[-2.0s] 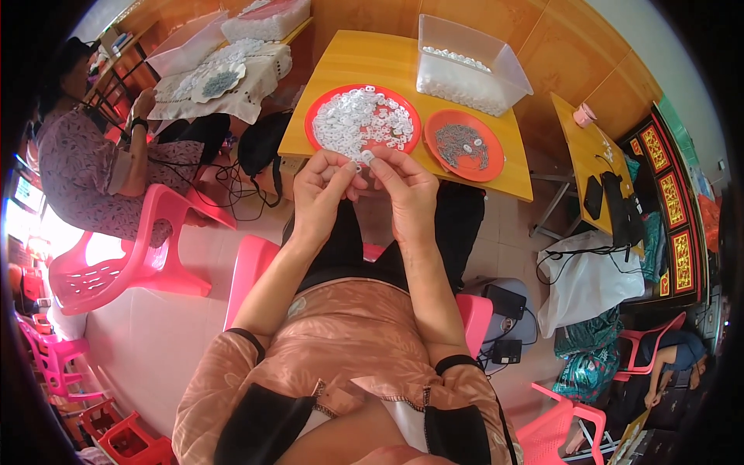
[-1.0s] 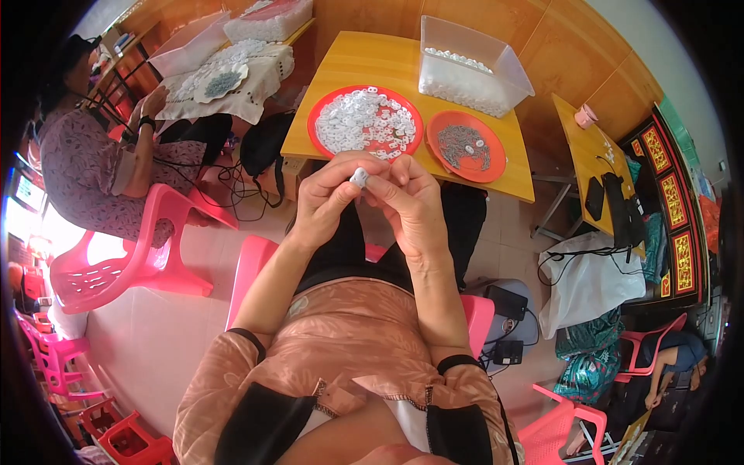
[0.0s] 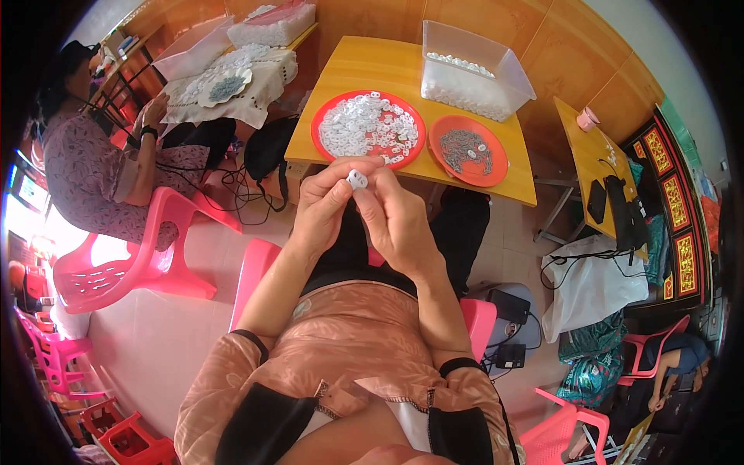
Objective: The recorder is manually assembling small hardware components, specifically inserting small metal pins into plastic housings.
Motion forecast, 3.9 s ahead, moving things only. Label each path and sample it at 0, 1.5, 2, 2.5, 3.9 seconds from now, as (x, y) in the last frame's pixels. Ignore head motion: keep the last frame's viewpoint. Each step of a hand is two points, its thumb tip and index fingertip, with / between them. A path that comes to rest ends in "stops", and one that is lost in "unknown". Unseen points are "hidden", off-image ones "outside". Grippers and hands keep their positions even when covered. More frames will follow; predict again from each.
white plastic housing: (357, 180) (353, 172) (360, 171) (338, 170) hidden
left hand: (348, 185)/(375, 170) (342, 164)/(372, 161) (355, 174)/(378, 158) (331, 177)/(350, 154) (389, 150)/(387, 147)
right hand: (362, 192)/(362, 187) (366, 181)/(365, 187) (379, 172)/(362, 185) (422, 158)/(401, 165) (553, 185)/(538, 176)

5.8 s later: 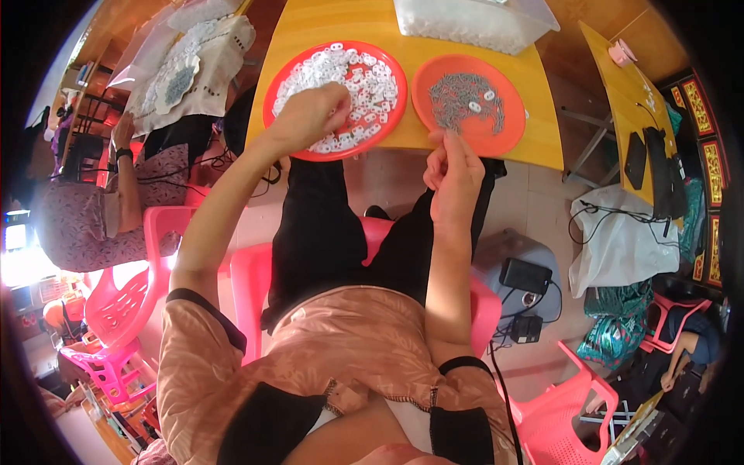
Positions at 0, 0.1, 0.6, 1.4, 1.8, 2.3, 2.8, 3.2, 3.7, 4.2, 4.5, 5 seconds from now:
left hand: (349, 115)/(345, 111) (349, 111)/(345, 112) (325, 188)/(331, 156) (359, 110)/(358, 102) (364, 114)/(359, 106) (366, 129)/(368, 115) (329, 186)/(334, 171) (328, 187)/(330, 175) (330, 190)/(330, 178) (332, 192)/(330, 183) (334, 190)/(333, 181) (241, 335)/(206, 323)
right hand: (456, 133)/(437, 138) (436, 139)/(422, 140) (343, 196)/(340, 185) (406, 159)/(405, 159) (400, 158)/(398, 156) (396, 161)/(393, 157) (350, 190)/(349, 187) (350, 191)/(346, 191) (346, 193)/(344, 189) (348, 196)/(348, 196) (347, 193)/(348, 189) (365, 187)/(359, 181)

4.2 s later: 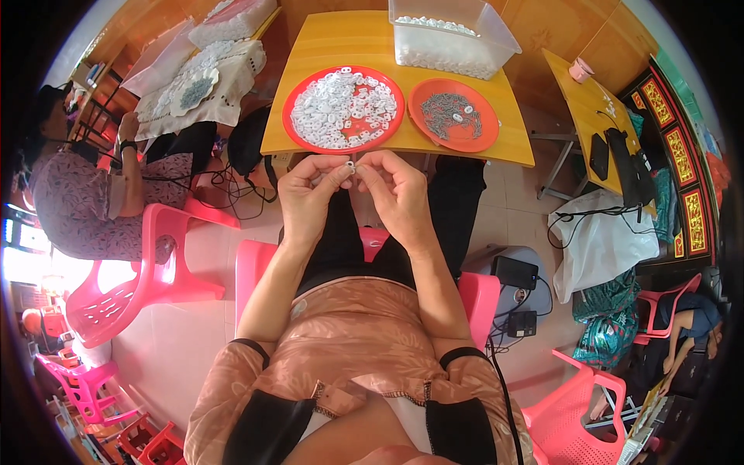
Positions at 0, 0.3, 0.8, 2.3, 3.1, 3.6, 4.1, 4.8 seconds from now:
small white plastic insert with holes: (350, 167) (353, 165) (364, 155) (356, 169) (353, 166) (351, 163) (345, 165) (315, 162)
left hand: (349, 168)/(348, 162) (351, 167)/(350, 161) (273, 255)/(246, 224) outside outside (331, 169)/(322, 149) (341, 168)/(343, 161) (309, 159)/(313, 156)
right hand: (365, 168)/(364, 170) (364, 167)/(363, 166) (380, 159)/(374, 157) (368, 169)/(362, 169) (368, 165)/(362, 167) (364, 165)/(359, 165) (355, 167)/(352, 169) (350, 121)/(351, 123)

